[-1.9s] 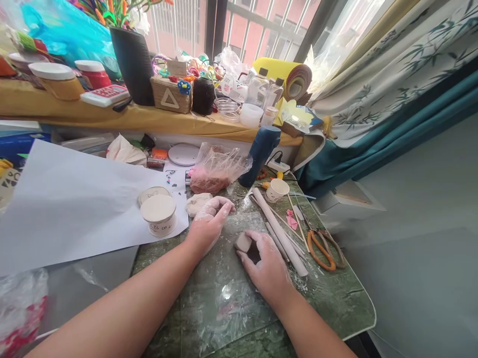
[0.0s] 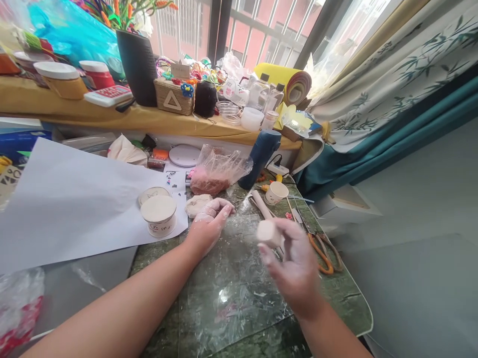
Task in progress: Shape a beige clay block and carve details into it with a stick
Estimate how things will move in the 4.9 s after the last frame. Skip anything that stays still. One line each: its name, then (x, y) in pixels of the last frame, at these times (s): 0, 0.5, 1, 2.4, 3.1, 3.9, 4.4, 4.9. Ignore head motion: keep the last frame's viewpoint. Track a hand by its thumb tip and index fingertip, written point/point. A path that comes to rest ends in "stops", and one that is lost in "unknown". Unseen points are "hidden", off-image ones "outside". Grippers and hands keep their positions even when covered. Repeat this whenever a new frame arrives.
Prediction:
small beige clay block: (268, 234) (237, 249) (271, 235) (259, 237) (247, 237) (253, 240) (236, 253) (260, 236)
left hand: (230, 208)/(232, 214) (231, 208)/(232, 213) (231, 208)/(233, 214) (231, 208)/(233, 214) (236, 213)/(236, 217) (249, 249)/(265, 237) (236, 218)/(237, 211) (236, 218)/(238, 212)
right hand: (258, 249)/(265, 224) (239, 258)/(236, 242) (260, 249)/(268, 229) (251, 251)/(258, 226) (245, 249)/(252, 227) (254, 246)/(251, 230) (239, 264)/(240, 235) (255, 247)/(260, 233)

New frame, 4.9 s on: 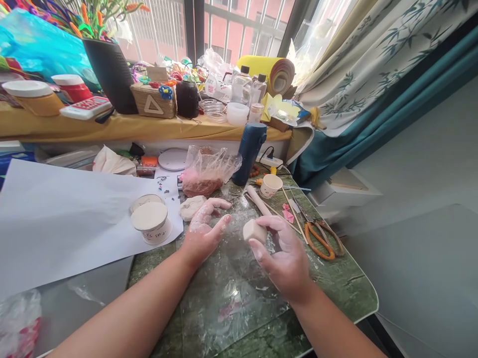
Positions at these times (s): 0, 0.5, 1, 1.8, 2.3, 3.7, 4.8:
small beige clay block: (254, 232) (238, 245) (237, 245) (243, 234) hidden (236, 248) (235, 248)
left hand: (229, 217)/(230, 211) (228, 217)/(231, 211) (228, 214)/(230, 212) (245, 238)/(248, 228) (244, 244)/(259, 237) (224, 215)/(224, 203) (224, 214)/(225, 204)
right hand: (250, 244)/(253, 229) (239, 252)/(237, 233) (235, 257)/(239, 231) (251, 247)/(252, 220) (244, 248)/(248, 222) (233, 261)/(233, 235) (234, 257)/(236, 230)

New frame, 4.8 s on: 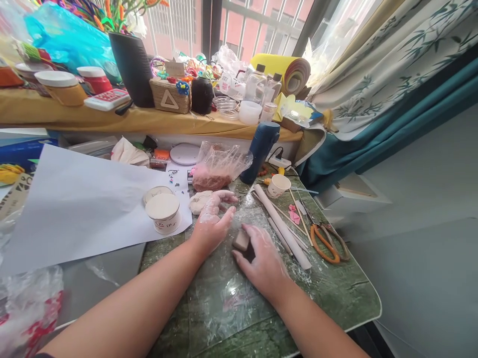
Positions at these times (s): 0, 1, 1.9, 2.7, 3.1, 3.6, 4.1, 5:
small beige clay block: (241, 242) (244, 241) (245, 235) (244, 217) (251, 225) (251, 241) (268, 223) (246, 239)
left hand: (233, 208)/(234, 198) (233, 209)/(234, 198) (234, 209)/(236, 200) (251, 226)/(248, 210) (253, 235)/(260, 216) (248, 249)/(265, 237) (232, 207)/(235, 205) (234, 209)/(237, 207)
right hand: (239, 250)/(244, 224) (244, 248)/(252, 223) (246, 242)/(251, 224) (268, 225)/(253, 221) (276, 226)/(273, 221) (254, 246)/(255, 225) (267, 238)/(270, 226) (243, 248)/(250, 224)

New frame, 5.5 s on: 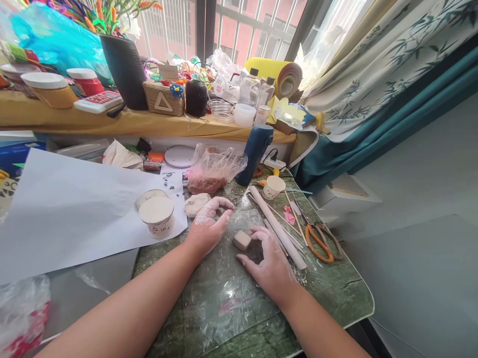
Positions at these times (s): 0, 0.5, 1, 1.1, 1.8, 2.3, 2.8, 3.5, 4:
small beige clay block: (241, 241) (252, 230) (241, 242) (240, 241) (252, 231) (242, 240) stops
left hand: (230, 211)/(233, 209) (231, 212)/(233, 210) (232, 212)/(234, 210) (236, 216)/(238, 212) (253, 240)/(256, 222) (233, 212)/(236, 211) stops
right hand: (247, 249)/(255, 238) (255, 243)/(256, 235) (240, 252)/(241, 234) (243, 249)/(244, 234) (259, 241)/(258, 222) (242, 251)/(244, 240) (243, 251)/(243, 233) (238, 252)/(237, 240) (238, 251)/(238, 237)

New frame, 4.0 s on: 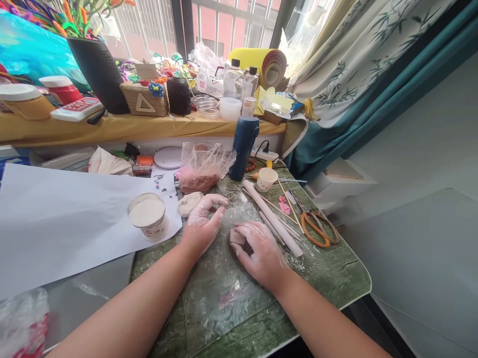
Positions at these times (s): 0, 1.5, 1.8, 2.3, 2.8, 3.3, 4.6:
small beige clay block: (237, 238) (239, 234) (238, 235) (236, 238) (242, 225) (245, 231) (235, 236)
left hand: (224, 208)/(228, 207) (225, 208)/(228, 207) (224, 208)/(228, 207) (224, 208)/(228, 206) (245, 236)/(245, 217) (236, 227)/(241, 213) (224, 207)/(227, 208)
right hand: (234, 247)/(232, 233) (242, 242)/(242, 225) (235, 245)/(234, 226) (233, 249)/(233, 229) (240, 244)/(247, 215) (246, 235)/(246, 223) (235, 245)/(234, 228)

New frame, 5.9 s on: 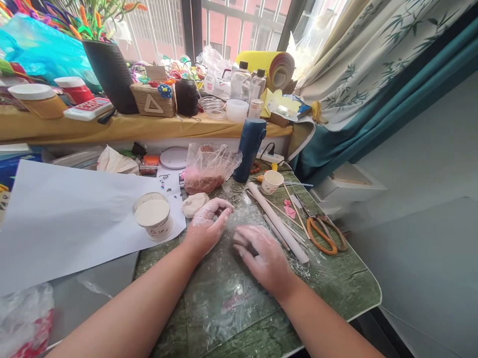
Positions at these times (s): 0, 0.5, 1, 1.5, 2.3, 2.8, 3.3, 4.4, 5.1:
small beige clay block: (240, 240) (244, 235) (245, 235) (239, 242) (255, 229) (245, 235) (238, 238) (239, 243) (238, 238)
right hand: (239, 246)/(234, 230) (241, 245)/(236, 230) (239, 246)/(237, 228) (232, 241)/(229, 228) (249, 241)/(252, 219) (248, 237)/(245, 221) (244, 248)/(243, 226) (237, 247)/(235, 235) (236, 249)/(240, 221)

